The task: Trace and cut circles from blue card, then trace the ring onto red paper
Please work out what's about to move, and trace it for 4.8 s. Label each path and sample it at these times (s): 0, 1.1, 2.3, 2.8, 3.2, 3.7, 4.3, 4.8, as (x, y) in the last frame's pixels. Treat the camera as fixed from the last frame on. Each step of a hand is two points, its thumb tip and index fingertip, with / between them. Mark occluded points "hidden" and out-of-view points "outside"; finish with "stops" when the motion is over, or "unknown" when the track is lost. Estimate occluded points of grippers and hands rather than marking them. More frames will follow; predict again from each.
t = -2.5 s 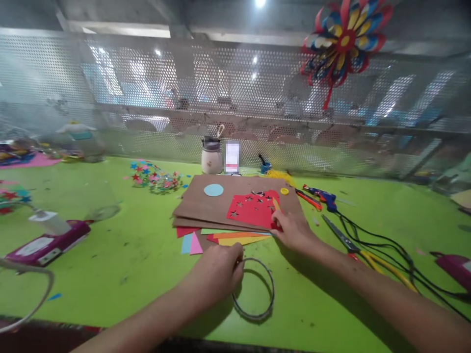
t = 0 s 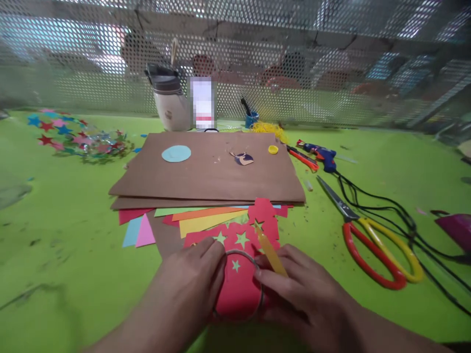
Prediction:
thin tape-roll ring: (238, 284) (236, 287) (242, 294) (244, 291) (243, 287) (244, 287) (240, 288) (240, 288)
yellow pen: (272, 255) (275, 254) (308, 239) (299, 240) (294, 246) (272, 249) stops
left hand: (218, 260)/(220, 272) (207, 270)/(222, 251) (242, 314)/(239, 249) (230, 312)/(254, 252) (228, 305)/(252, 247) (228, 306)/(250, 247) (240, 323)/(247, 241) (240, 313)/(245, 239)
right hand: (263, 305)/(253, 280) (270, 305)/(257, 275) (293, 260)/(283, 251) (286, 261)/(275, 244) (279, 280)/(269, 251) (256, 314)/(249, 258) (256, 307)/(247, 256) (255, 311)/(247, 259)

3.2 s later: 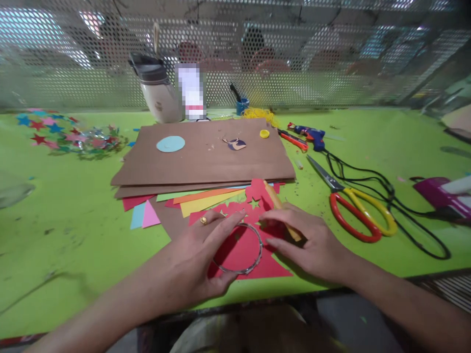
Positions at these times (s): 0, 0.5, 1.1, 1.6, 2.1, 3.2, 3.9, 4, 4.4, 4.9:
yellow pen: (282, 212) (263, 217) (263, 218) (263, 219) (262, 215) (265, 218) (265, 217) (268, 212) (300, 235) (258, 232)
left hand: (227, 265)/(244, 214) (228, 267)/(243, 215) (238, 278)/(240, 210) (238, 270)/(237, 208) (241, 273)/(235, 206) (229, 275)/(238, 221) (237, 270)/(236, 211) (236, 270)/(234, 211) (235, 272)/(234, 214) (236, 269)/(235, 215)
right hand: (270, 241)/(260, 219) (251, 268)/(243, 226) (252, 266)/(242, 225) (251, 268)/(242, 227) (255, 260)/(243, 227) (255, 267)/(247, 230) (256, 267)/(243, 224) (261, 263)/(247, 218) (292, 251)/(268, 232) (254, 236)/(245, 234)

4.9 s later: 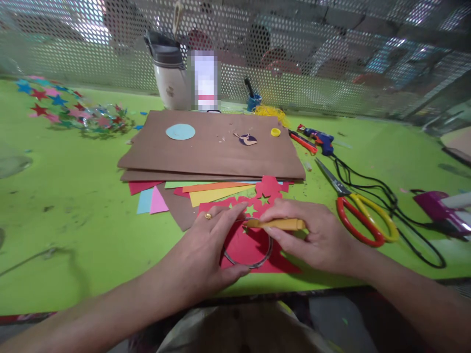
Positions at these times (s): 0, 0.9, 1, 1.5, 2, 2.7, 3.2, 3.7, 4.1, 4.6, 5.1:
yellow pen: (276, 225) (306, 208) (283, 213) (272, 223) (308, 210) (274, 230) (303, 218) (289, 232) (269, 235) (266, 234) (277, 234)
left hand: (244, 261)/(248, 207) (245, 265)/(248, 214) (246, 264)/(247, 212) (249, 265)/(246, 212) (244, 264)/(247, 216) (247, 262)/(250, 215) (247, 264)/(252, 210) (247, 264)/(250, 217) stops
right hand: (271, 228)/(262, 226) (295, 220)/(282, 209) (272, 252)/(268, 218) (262, 263)/(259, 230) (301, 232)/(286, 207) (271, 232)/(264, 229) (302, 212)/(297, 216) (284, 232)/(279, 232) (266, 244)/(257, 236) (263, 243)/(255, 234) (273, 239)/(268, 234)

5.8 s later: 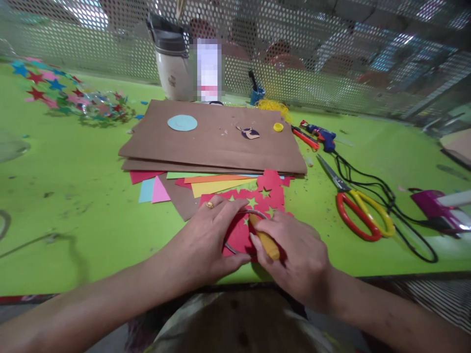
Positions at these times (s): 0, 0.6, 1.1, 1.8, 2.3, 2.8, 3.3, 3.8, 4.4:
yellow pen: (263, 236) (250, 246) (258, 234) (264, 239) (273, 223) (265, 219) (251, 213) (258, 207) (268, 224)
right hand: (258, 241)/(252, 232) (246, 257)/(234, 243) (256, 240)/(248, 235) (262, 243)/(255, 245) (268, 228)/(269, 234) (257, 220)/(261, 225) (243, 216)/(246, 222) (250, 207)/(250, 215) (259, 228)/(265, 235)

